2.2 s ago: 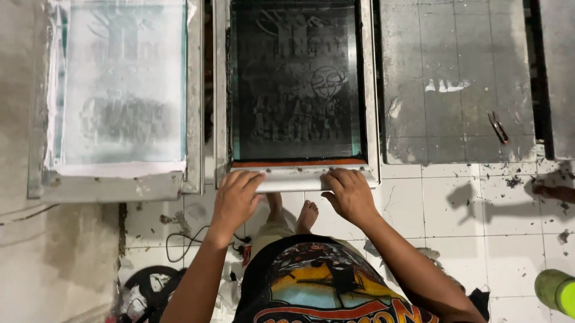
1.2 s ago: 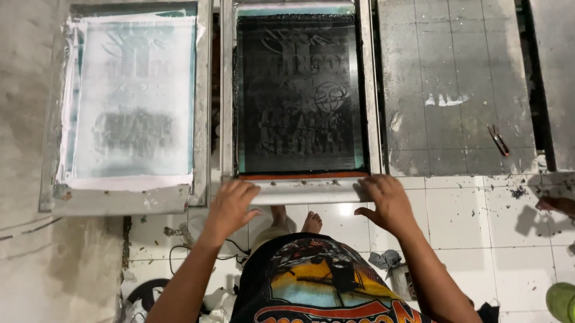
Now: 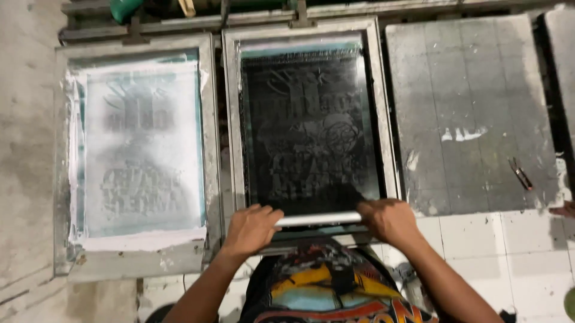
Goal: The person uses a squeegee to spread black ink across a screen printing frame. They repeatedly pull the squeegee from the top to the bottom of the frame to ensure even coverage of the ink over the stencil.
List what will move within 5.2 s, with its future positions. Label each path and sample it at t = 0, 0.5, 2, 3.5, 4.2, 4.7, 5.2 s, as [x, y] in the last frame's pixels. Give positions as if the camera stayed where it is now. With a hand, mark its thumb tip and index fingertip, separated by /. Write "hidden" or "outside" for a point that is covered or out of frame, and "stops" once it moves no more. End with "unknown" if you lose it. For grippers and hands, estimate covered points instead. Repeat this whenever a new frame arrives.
aluminum-handled squeegee with orange blade: [319, 219] [316, 125] [306, 41] [313, 93] [317, 146] [322, 196] [325, 222]
left hand: [278, 227]/[279, 221] [268, 129]/[273, 127] [282, 57]/[278, 37] [287, 103]/[283, 102] [289, 151]/[290, 153] [291, 199]/[298, 198] [293, 218]/[300, 222]
right hand: [366, 221]/[364, 212] [366, 130]/[372, 126] [329, 52]/[339, 32] [337, 99]/[342, 97] [343, 144]/[343, 146] [346, 189]/[344, 189] [350, 220]/[348, 217]

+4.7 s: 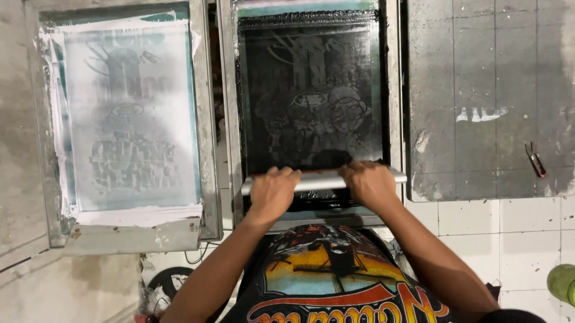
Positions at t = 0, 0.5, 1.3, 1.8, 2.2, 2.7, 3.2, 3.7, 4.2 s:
aluminum-handled squeegee with orange blade: [323, 181] [324, 209] [322, 193] [320, 202] [321, 201] [319, 183] [315, 142] [313, 95] [310, 49]
left hand: [289, 184]/[297, 183] [291, 204]/[298, 208] [288, 203]/[288, 195] [288, 211]/[287, 202] [288, 206]/[287, 200] [290, 192]/[287, 183] [287, 152]/[284, 139] [285, 103]/[283, 91] [286, 60]/[280, 49]
right hand: [349, 176]/[347, 175] [351, 207]/[349, 203] [354, 199]/[350, 187] [348, 211]/[348, 197] [350, 210]/[352, 197] [348, 198]/[351, 181] [342, 158]/[343, 136] [345, 115]/[346, 91] [335, 70]/[347, 48]

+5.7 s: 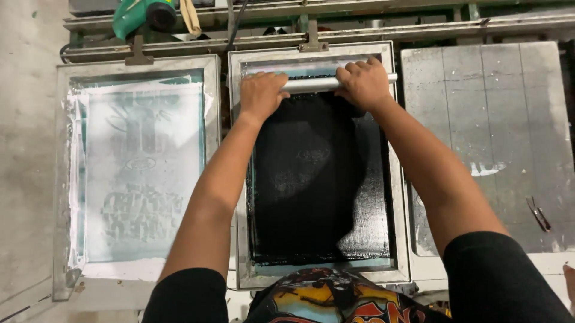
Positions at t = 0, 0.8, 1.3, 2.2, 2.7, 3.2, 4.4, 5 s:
aluminum-handled squeegee with orange blade: [317, 84] [319, 84] [319, 200] [317, 256] [320, 251] [319, 223] [315, 111] [314, 74]
left hand: [289, 94]/[276, 93] [283, 93]/[282, 87] [288, 211]/[288, 199] [287, 268]/[290, 253] [293, 262]/[293, 245] [292, 234]/[290, 222] [291, 121]/[289, 109] [294, 85]/[286, 68]
right hand: [334, 94]/[345, 77] [348, 88]/[350, 79] [347, 207]/[354, 194] [347, 264]/[354, 253] [345, 263]/[350, 246] [345, 234]/[342, 213] [339, 119]/[341, 106] [339, 84]/[348, 70]

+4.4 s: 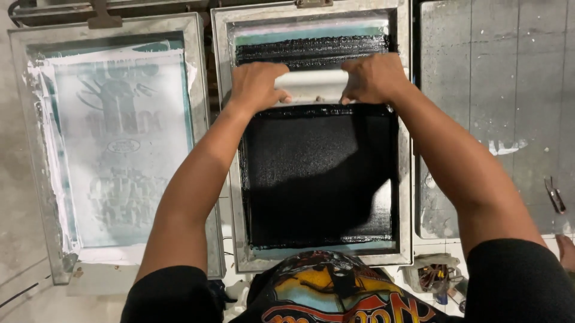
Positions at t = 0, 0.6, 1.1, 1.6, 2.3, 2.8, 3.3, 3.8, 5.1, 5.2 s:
aluminum-handled squeegee with orange blade: [315, 85] [315, 38] [317, 35] [320, 52] [322, 50] [322, 65] [320, 87] [323, 117] [326, 222] [326, 230]
left hand: [288, 98]/[285, 83] [291, 52]/[281, 31] [291, 49]/[282, 24] [284, 66]/[279, 53] [282, 59]/[283, 50] [287, 69]/[290, 61] [278, 91]/[285, 87] [278, 124]/[288, 118] [285, 228]/[293, 218] [285, 233]/[291, 229]
right hand: [344, 95]/[346, 77] [345, 51]/[357, 33] [340, 48]/[353, 25] [344, 62]/[354, 49] [351, 51]/[358, 44] [351, 62]/[355, 52] [348, 88]/[347, 84] [351, 116]/[348, 113] [357, 219]/[354, 217] [357, 227]/[354, 225]

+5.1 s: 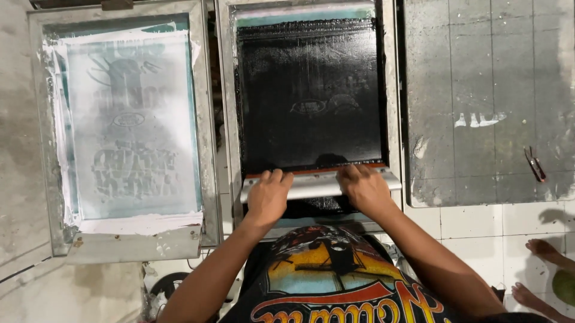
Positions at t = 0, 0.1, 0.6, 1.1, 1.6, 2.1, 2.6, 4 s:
aluminum-handled squeegee with orange blade: [320, 184] [320, 192] [320, 208] [320, 171] [309, 23] [307, 9] [307, 9] [310, 21]
left hand: [282, 189]/[289, 179] [282, 193]/[288, 190] [280, 207]/[286, 209] [277, 179]/[281, 176] [268, 37]/[271, 29] [267, 22]/[269, 17] [269, 24]/[265, 20] [284, 32]/[273, 31]
right hand: [349, 182]/[346, 182] [349, 190]/[347, 189] [352, 204]/[352, 205] [354, 181]/[359, 176] [349, 27]/[345, 19] [338, 18]/[345, 7] [335, 19]/[346, 10] [331, 29]/[342, 22]

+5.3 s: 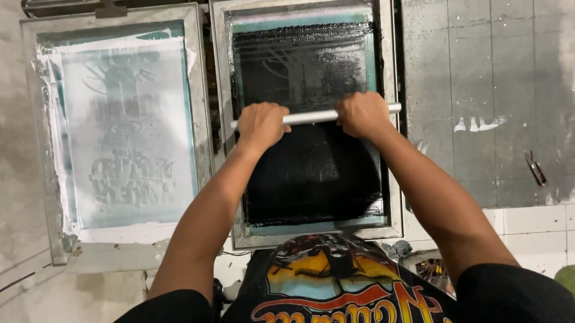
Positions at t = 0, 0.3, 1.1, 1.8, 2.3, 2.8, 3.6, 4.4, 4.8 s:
aluminum-handled squeegee with orange blade: [315, 117] [316, 146] [321, 207] [323, 224] [321, 220] [323, 205] [310, 43] [306, 15] [305, 19]
left hand: [285, 128]/[283, 124] [286, 154]/[287, 150] [286, 208]/[289, 212] [287, 220]/[289, 228] [283, 217]/[287, 227] [285, 207]/[287, 210] [282, 59]/[275, 48] [277, 31]/[268, 25] [278, 36]/[268, 30]
right hand: [344, 122]/[348, 120] [347, 145]/[349, 146] [354, 201]/[349, 202] [351, 221]/[349, 217] [355, 221]/[351, 217] [362, 206]/[355, 203] [333, 54]/[347, 42] [327, 26]/[342, 14] [326, 31]/[340, 18]

